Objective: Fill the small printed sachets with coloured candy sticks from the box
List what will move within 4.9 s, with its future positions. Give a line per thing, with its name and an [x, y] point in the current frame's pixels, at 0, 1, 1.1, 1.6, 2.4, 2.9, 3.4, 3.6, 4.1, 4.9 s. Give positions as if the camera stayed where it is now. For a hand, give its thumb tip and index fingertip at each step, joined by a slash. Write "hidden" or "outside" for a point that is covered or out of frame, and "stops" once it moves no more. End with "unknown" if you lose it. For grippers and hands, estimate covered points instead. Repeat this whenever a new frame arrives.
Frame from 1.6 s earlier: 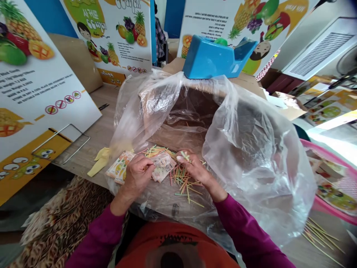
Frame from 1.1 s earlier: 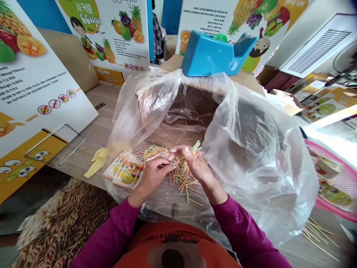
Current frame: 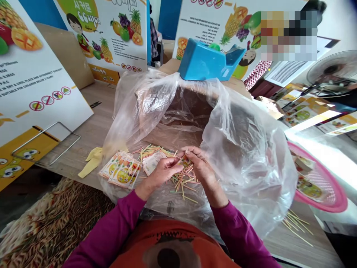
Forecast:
small printed sachet: [182, 162] [174, 171] [174, 172] [173, 171] [169, 174] [174, 172] [173, 172] [173, 173] [179, 171] [177, 178]
left hand: [186, 166]/[184, 167] [169, 169]/[173, 169] [168, 170]/[173, 169] [166, 172]/[171, 172] [170, 173]/[172, 172] [175, 175]/[177, 176] [174, 174]/[174, 176] [173, 175]/[176, 172] [174, 174]/[176, 169] [172, 178]/[174, 176]
right hand: [183, 151]/[179, 149] [186, 170]/[180, 174] [184, 169]/[180, 174] [181, 168]/[179, 172] [179, 170]/[173, 173] [180, 167]/[177, 173] [192, 164]/[185, 162] [177, 175]/[172, 173] [174, 172]/[173, 178] [173, 176]/[169, 181]

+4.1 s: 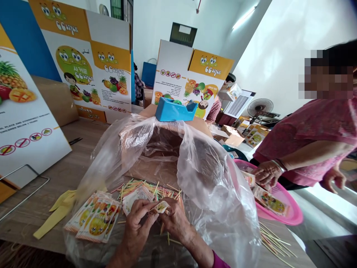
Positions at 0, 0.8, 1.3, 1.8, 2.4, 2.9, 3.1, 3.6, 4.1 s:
small printed sachet: [162, 207] [158, 216] [123, 228] [100, 210] [101, 210] [102, 219] stops
bunch of coloured candy sticks: hidden hidden hidden hidden hidden hidden hidden [178, 186] [175, 178]
left hand: [156, 211]/[158, 204] [154, 216]/[156, 213] [124, 223]/[126, 231] [104, 218]/[105, 212] [105, 216]/[104, 212] [143, 214]/[143, 212] [140, 213]/[143, 210] [138, 210]/[142, 208] [138, 209]/[141, 211]
right hand: [157, 209]/[156, 217] [155, 213]/[151, 221] [147, 228]/[142, 229] [139, 194]/[132, 196] [131, 185]/[127, 186] [132, 183]/[127, 183] unknown

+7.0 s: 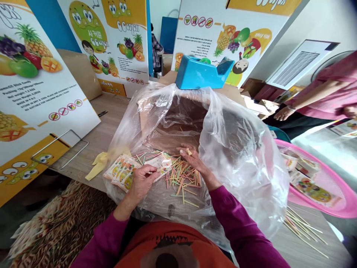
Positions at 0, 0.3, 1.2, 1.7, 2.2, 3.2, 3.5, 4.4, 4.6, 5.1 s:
small printed sachet: [163, 167] [169, 164] [172, 168] [130, 170] [131, 174] stops
bunch of coloured candy sticks: [187, 155] [198, 152] hidden hidden hidden hidden hidden hidden hidden hidden
left hand: [160, 172]/[158, 174] [165, 172]/[164, 172] [175, 171]/[172, 174] [132, 172]/[132, 167] [163, 174]/[162, 174] [157, 172]/[159, 175] stops

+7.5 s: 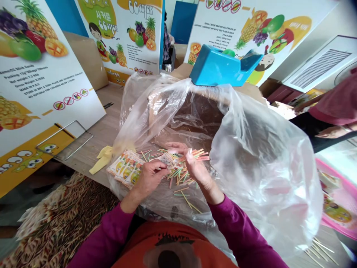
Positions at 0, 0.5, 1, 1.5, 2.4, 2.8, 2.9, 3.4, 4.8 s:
small printed sachet: [170, 161] [184, 168] [147, 176] [133, 175] stops
bunch of coloured candy sticks: [197, 156] [191, 165] hidden hidden hidden hidden hidden hidden hidden
left hand: [169, 169]/[168, 172] [180, 170]/[179, 171] [148, 177]/[148, 183] [164, 173]/[164, 171] [160, 165]/[162, 171] [158, 166]/[161, 171] [158, 166]/[161, 170] [163, 174]/[165, 172] [163, 174]/[166, 169]
right hand: [186, 150]/[167, 153] [194, 159]/[180, 143] [179, 173]/[175, 171] [187, 171]/[181, 163] [179, 176]/[176, 175] [163, 180]/[161, 184] [176, 179]/[175, 183] [184, 171]/[178, 170] [184, 162]/[181, 161]

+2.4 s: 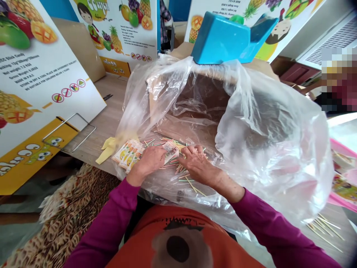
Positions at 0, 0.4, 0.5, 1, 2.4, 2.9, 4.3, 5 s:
small printed sachet: [169, 153] [169, 151] [169, 151] [166, 149] [166, 149] [166, 149] [170, 150] [177, 149]
bunch of coloured candy sticks: hidden hidden hidden hidden [191, 149] [200, 145] [194, 136] [183, 143]
left hand: [163, 153]/[165, 159] [161, 154]/[165, 159] [161, 154]/[165, 158] [167, 161]/[168, 160] [167, 161]/[169, 157] [168, 161]/[169, 163] [166, 155]/[166, 159] [180, 155]/[178, 154]
right hand: [183, 162]/[179, 162] [167, 167]/[166, 171] [180, 166]/[179, 170] [188, 157]/[182, 157] [188, 149]/[184, 148] [189, 140]/[189, 146] [185, 130]/[178, 139] [187, 141]/[171, 132]

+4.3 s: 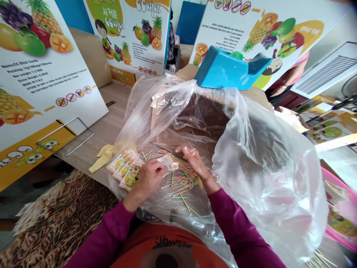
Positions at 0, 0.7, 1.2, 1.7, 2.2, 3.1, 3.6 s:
small printed sachet: [167, 163] [176, 164] [168, 165] [172, 169] [177, 171] [129, 163] [131, 172]
bunch of coloured candy sticks: [193, 153] [183, 162] [180, 163] hidden hidden hidden hidden
left hand: [163, 168]/[163, 172] [178, 171]/[175, 170] [168, 173]/[165, 168] [172, 175]/[169, 173] [175, 171]/[176, 173] [149, 168]/[154, 163] [165, 169]/[165, 173]
right hand: [185, 146]/[177, 154] [187, 161]/[172, 148] [189, 169]/[185, 169] [193, 162]/[189, 153] [177, 177]/[169, 167] [195, 165]/[191, 167] [177, 184]/[177, 180]

